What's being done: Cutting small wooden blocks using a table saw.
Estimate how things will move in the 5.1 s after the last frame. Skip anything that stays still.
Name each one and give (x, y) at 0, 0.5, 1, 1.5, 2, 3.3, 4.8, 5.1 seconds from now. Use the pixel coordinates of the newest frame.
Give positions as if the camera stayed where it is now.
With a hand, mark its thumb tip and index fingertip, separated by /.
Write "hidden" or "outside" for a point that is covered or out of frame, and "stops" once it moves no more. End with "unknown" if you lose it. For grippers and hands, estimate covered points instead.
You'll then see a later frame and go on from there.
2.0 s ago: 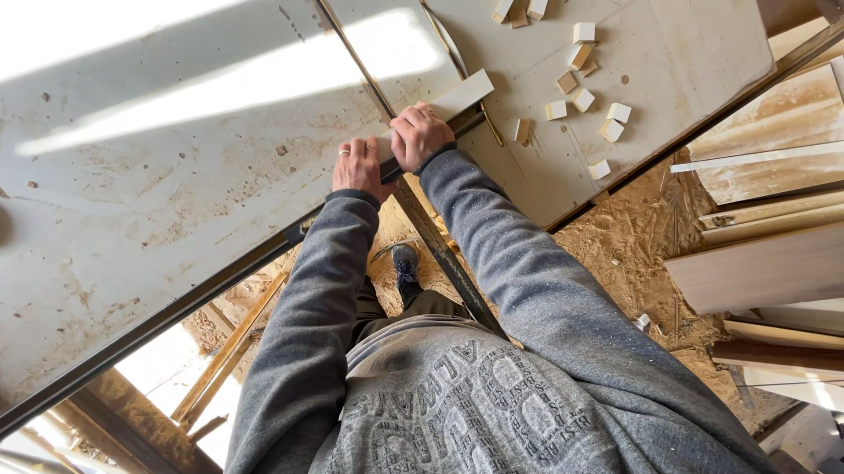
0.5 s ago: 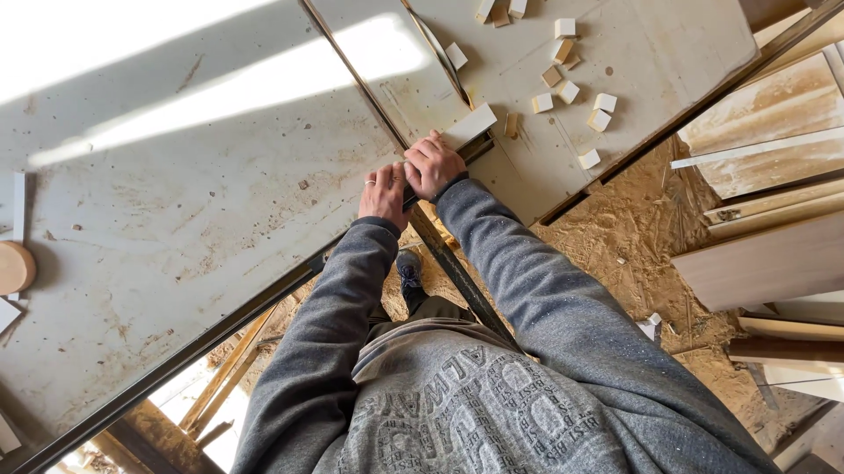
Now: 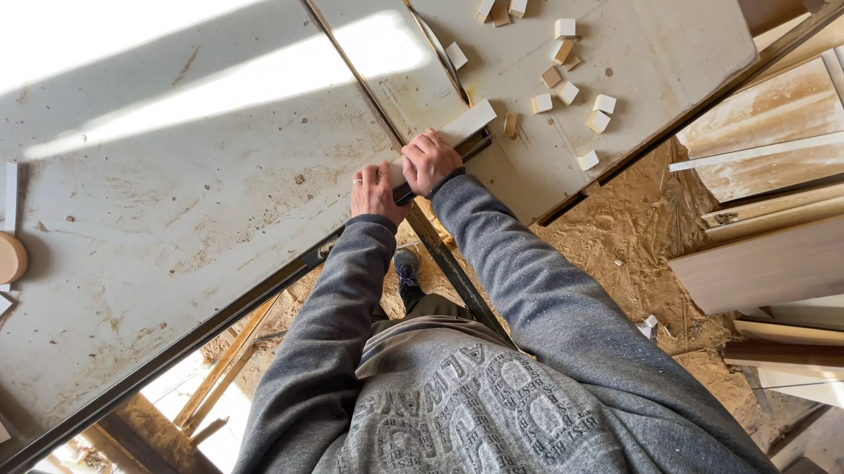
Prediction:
white laminated wood strip: (439, 140) (436, 108) (415, 73) (416, 73) (438, 128) (444, 116) (445, 124) (446, 132)
sliding saw table with metal fence: (216, 183) (209, 164) (201, 131) (200, 126) (221, 164) (220, 169) (225, 163) (224, 173)
left hand: (404, 203)/(384, 163) (398, 178)/(379, 137) (386, 140)/(363, 98) (388, 141)/(363, 99) (407, 186)/(388, 146) (405, 184)/(397, 138) (413, 183)/(399, 137) (412, 192)/(400, 147)
right hand: (406, 159)/(406, 152) (402, 128)/(400, 123) (385, 86)/(384, 83) (386, 87)/(386, 84) (410, 141)/(407, 135) (410, 138)/(407, 133) (413, 140)/(412, 133) (409, 150)/(409, 142)

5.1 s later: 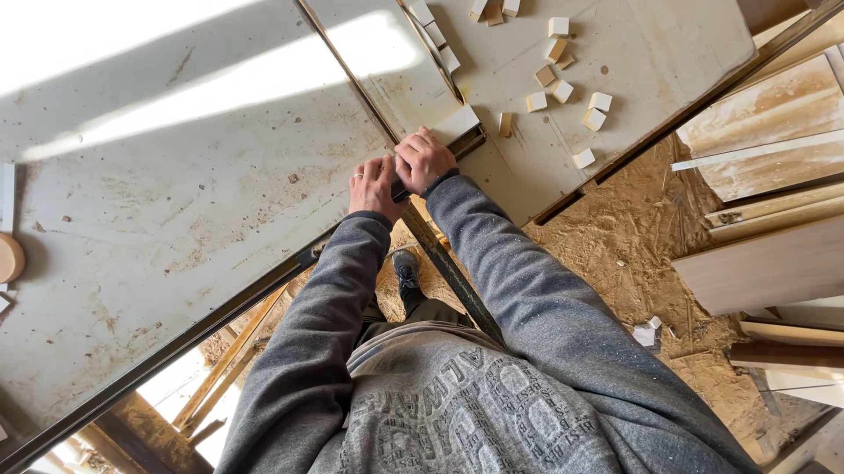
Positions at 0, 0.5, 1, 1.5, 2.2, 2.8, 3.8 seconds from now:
white laminated wood strip: (435, 138) (437, 132) (426, 95) (411, 61) (433, 111) (431, 137) (552, 5)
sliding saw table with metal fence: (210, 182) (206, 183) (195, 155) (185, 119) (210, 159) (211, 176) (219, 175)
left hand: (402, 198)/(389, 153) (401, 193)/(392, 149) (389, 164)/(382, 117) (379, 133)/(369, 79) (404, 165)/(393, 126) (399, 171)/(391, 160) (388, 206)/(377, 194)
right hand: (398, 156)/(398, 148) (396, 152)/(396, 146) (385, 118)/(386, 115) (371, 79)/(371, 76) (403, 124)/(397, 113) (440, 149)/(457, 127) outside

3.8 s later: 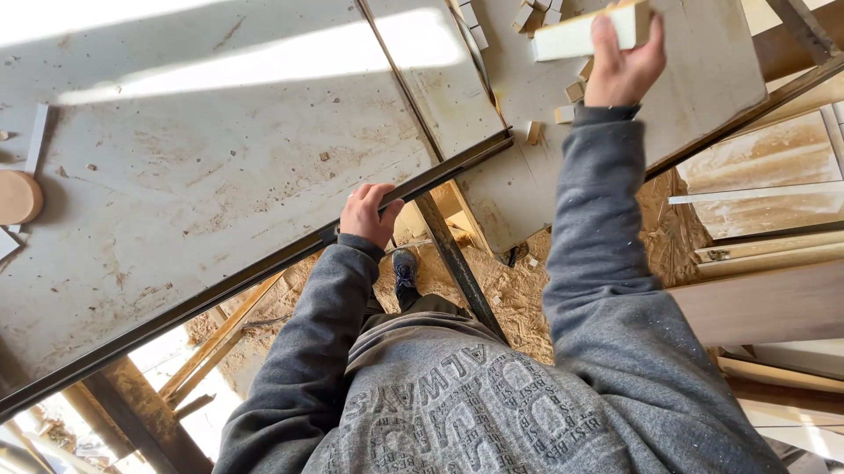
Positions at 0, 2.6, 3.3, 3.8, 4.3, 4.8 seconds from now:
white laminated wood strip: (589, 33) outside (580, 215) (470, 253) (467, 248) (491, 255)
sliding saw table with metal fence: (237, 147) (188, 136) (308, 158) stops
left hand: (400, 204)/(391, 189) (368, 196)/(355, 178) (505, 253)/(495, 210) (462, 279)/(450, 250) (468, 275)/(451, 249) (480, 283)/(466, 253)
right hand: (601, 20)/(621, 8) outside (609, 216)/(610, 203) (594, 176)/(583, 175) (592, 242)/(590, 246) (536, 271)/(542, 253)

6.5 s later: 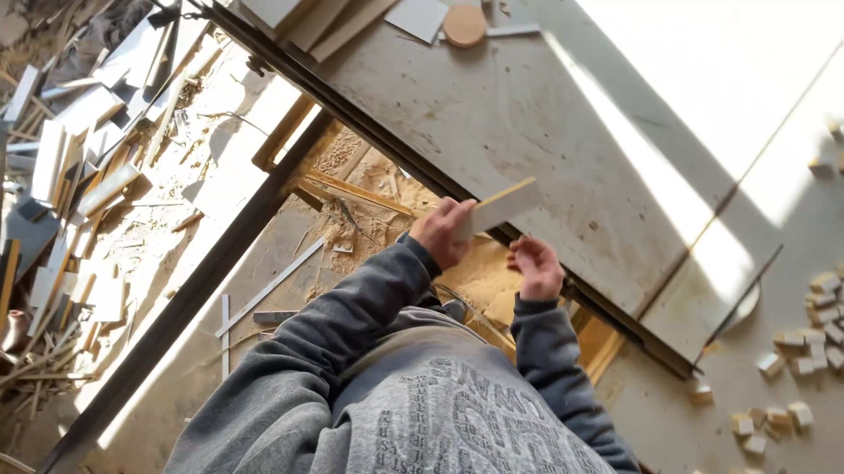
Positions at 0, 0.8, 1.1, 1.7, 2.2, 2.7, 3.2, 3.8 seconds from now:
white laminated wood strip: (497, 209) (284, 47) (145, 163) hidden hidden hidden hidden hidden
small brown wooden block: (700, 392) (700, 392) (700, 392) (700, 392) (508, 91) (519, 40) hidden hidden
small white-faced wooden block: (753, 444) (753, 444) (753, 444) (753, 444) (753, 444) (753, 444) (595, 108) outside
left hand: (467, 238)/(475, 201) (288, 90)/(275, 84) (155, 196)/(154, 203) (416, 244)/(408, 229) (421, 251)/(414, 236) (424, 250)/(419, 236) (424, 247)/(419, 231) (419, 244)/(412, 233)
right hand: (522, 251)/(525, 238) (521, 283)/(516, 277) (498, 256)/(491, 253) (447, 221)/(441, 219) (505, 111)/(507, 68) (508, 49)/(521, 18) (575, 122)/(611, 94) (571, 30)/(639, 11)

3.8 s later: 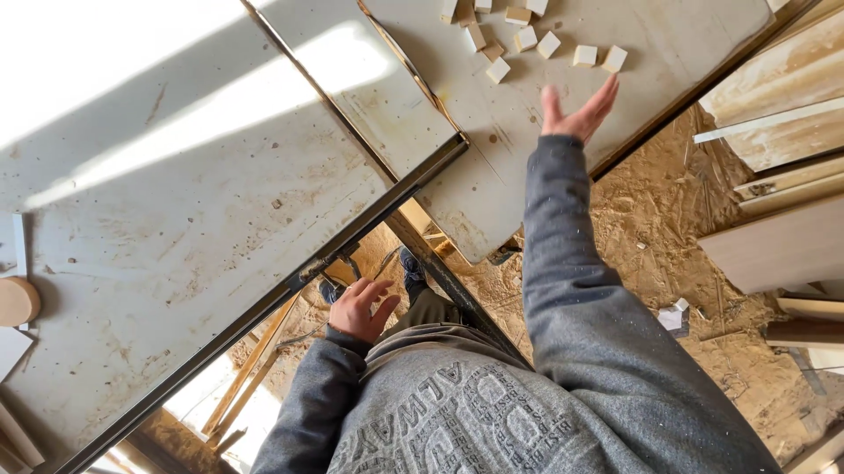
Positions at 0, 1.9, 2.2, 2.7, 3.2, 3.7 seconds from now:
left hand: (397, 298)/(391, 286) (375, 279)/(367, 270) (339, 274)/(332, 267) (299, 337)/(294, 331) (314, 334)/(304, 330) (245, 368)/(256, 306)
right hand: (549, 83)/(615, 67) (532, 74)/(548, 44) (534, 142)/(538, 135) (399, 162)/(396, 150) (350, 329)/(353, 321) (287, 414)/(233, 375)

